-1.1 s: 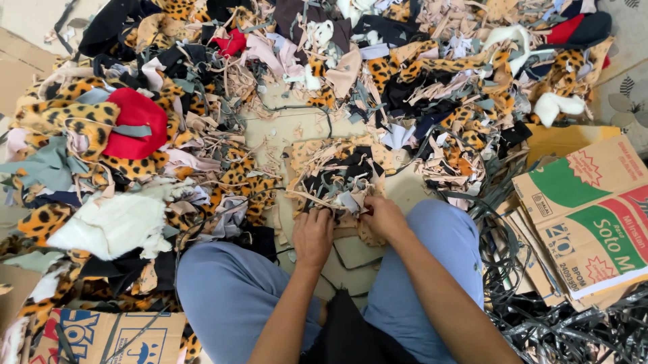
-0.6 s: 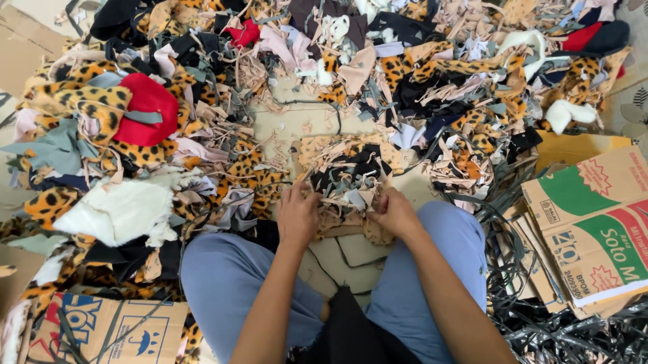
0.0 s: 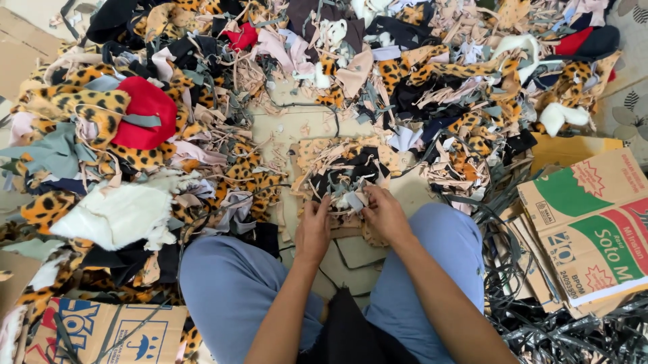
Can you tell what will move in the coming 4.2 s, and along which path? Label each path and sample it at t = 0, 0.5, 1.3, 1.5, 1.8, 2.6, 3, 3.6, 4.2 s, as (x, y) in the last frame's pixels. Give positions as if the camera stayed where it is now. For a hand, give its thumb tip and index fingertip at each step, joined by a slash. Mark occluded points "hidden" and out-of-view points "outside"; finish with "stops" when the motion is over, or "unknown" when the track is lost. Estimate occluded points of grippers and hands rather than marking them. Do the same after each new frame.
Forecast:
small bundle of mixed fabric scraps: (342, 179) (347, 177) (352, 179) (355, 176) (348, 174) (347, 178) (343, 179) (343, 187) (342, 185)
left hand: (325, 216)/(327, 199) (352, 211)/(351, 204) (334, 161)/(342, 146) (342, 171)/(347, 162) (333, 140)/(340, 135) (356, 166)/(353, 151) (324, 182)/(328, 168) (313, 219)/(315, 221) (323, 223)/(318, 218)
right hand: (364, 210)/(363, 189) (375, 206)/(370, 184) (379, 201)/(372, 171) (348, 209)/(366, 163) (329, 207)/(358, 159) (333, 209)/(349, 174) (344, 219)/(366, 164) (361, 226)/(367, 216) (345, 220)/(350, 218)

